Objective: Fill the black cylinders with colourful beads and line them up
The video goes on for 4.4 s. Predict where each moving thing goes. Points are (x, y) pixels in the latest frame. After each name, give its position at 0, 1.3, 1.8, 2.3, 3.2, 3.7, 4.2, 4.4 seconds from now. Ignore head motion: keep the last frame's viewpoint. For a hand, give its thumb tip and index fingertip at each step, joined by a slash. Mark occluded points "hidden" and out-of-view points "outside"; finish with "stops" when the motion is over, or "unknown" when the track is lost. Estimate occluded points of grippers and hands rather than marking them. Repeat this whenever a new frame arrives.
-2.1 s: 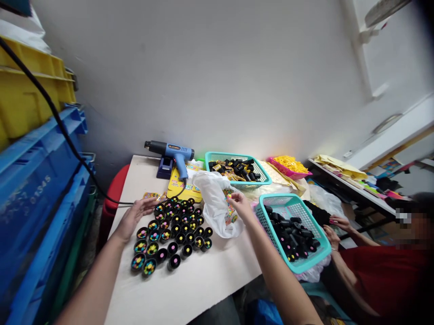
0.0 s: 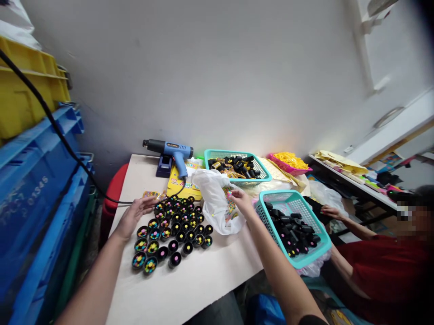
small pink scoop: hidden (233, 193) (229, 194) (225, 195) (188, 219) (230, 200) (230, 191) (230, 196)

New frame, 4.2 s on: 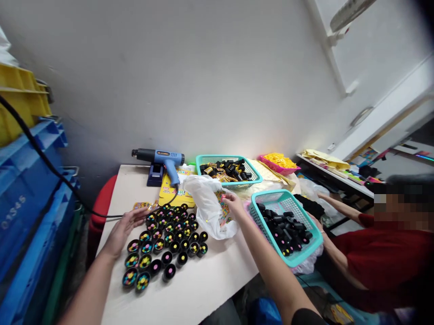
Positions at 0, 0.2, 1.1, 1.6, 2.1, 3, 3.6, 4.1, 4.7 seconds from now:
small pink scoop: (223, 196) (223, 201) (190, 227) (209, 209) (223, 196) (182, 243) (209, 214) (223, 198) (193, 241)
right hand: (222, 196)/(223, 196) (220, 204)/(220, 203) (194, 228)/(189, 225) (219, 202)/(221, 200) (221, 198)/(222, 198) (186, 245)/(178, 244) (219, 202)/(221, 200) (222, 201)/(222, 199) (197, 244)/(191, 244)

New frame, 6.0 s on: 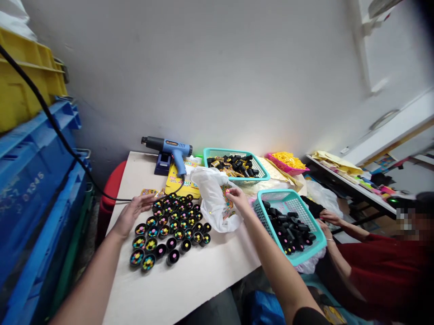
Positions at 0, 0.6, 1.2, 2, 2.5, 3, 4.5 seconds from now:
small pink scoop: hidden (209, 225) (227, 201) (220, 214) (215, 225) (218, 229) (228, 192)

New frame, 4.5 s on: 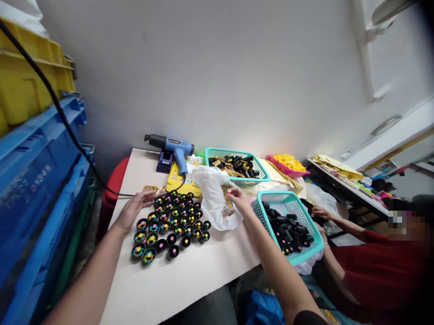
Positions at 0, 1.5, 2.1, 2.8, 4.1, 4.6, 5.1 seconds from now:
small pink scoop: (229, 190) (232, 196) (228, 191) (185, 233) (226, 192) (214, 216) (195, 238)
right hand: (226, 193)/(228, 193) (228, 198)/(229, 197) (226, 192)/(228, 191) (186, 237)/(181, 235) (223, 191)/(225, 190) (214, 220)/(214, 218) (196, 242)/(192, 239)

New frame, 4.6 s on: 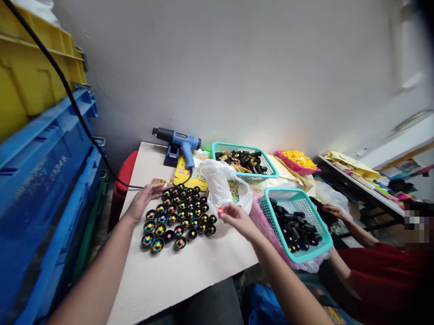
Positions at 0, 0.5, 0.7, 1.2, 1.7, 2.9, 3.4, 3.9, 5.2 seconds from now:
small pink scoop: (220, 211) (201, 231) (204, 227) hidden hidden (176, 230) (234, 190) hidden (297, 223)
white plastic bag of beads: (227, 190) (227, 190) (227, 190) (227, 190) (227, 190) (227, 190) (227, 190) (242, 190) (276, 200)
left hand: (150, 184)/(163, 185) (150, 185)/(163, 186) (150, 185)/(163, 186) (150, 185)/(163, 186) (149, 185)/(163, 186) (155, 188)/(166, 186) (146, 183)/(159, 183) (141, 181)/(148, 183) (251, 252)/(253, 242)
right hand: (220, 215)/(220, 212) (202, 235)/(198, 232) (207, 228)/(203, 224) (231, 190)/(233, 189) unknown

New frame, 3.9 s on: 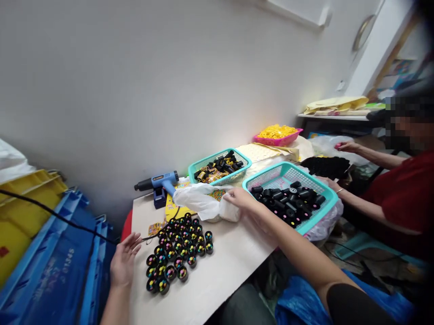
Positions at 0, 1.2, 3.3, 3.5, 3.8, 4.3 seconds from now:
white plastic bag of beads: (209, 202) (229, 198) (220, 205) stops
teal basket of black and yellow parts: (219, 169) (219, 169) (219, 169) (217, 162) (221, 158) outside
left hand: (123, 241)/(136, 238) (235, 254)/(238, 243) (246, 249)/(245, 234) unknown
right hand: (225, 197)/(228, 203) (250, 206)/(248, 209) (223, 179)/(222, 174) (224, 169)/(224, 167) (242, 174)/(241, 179) outside

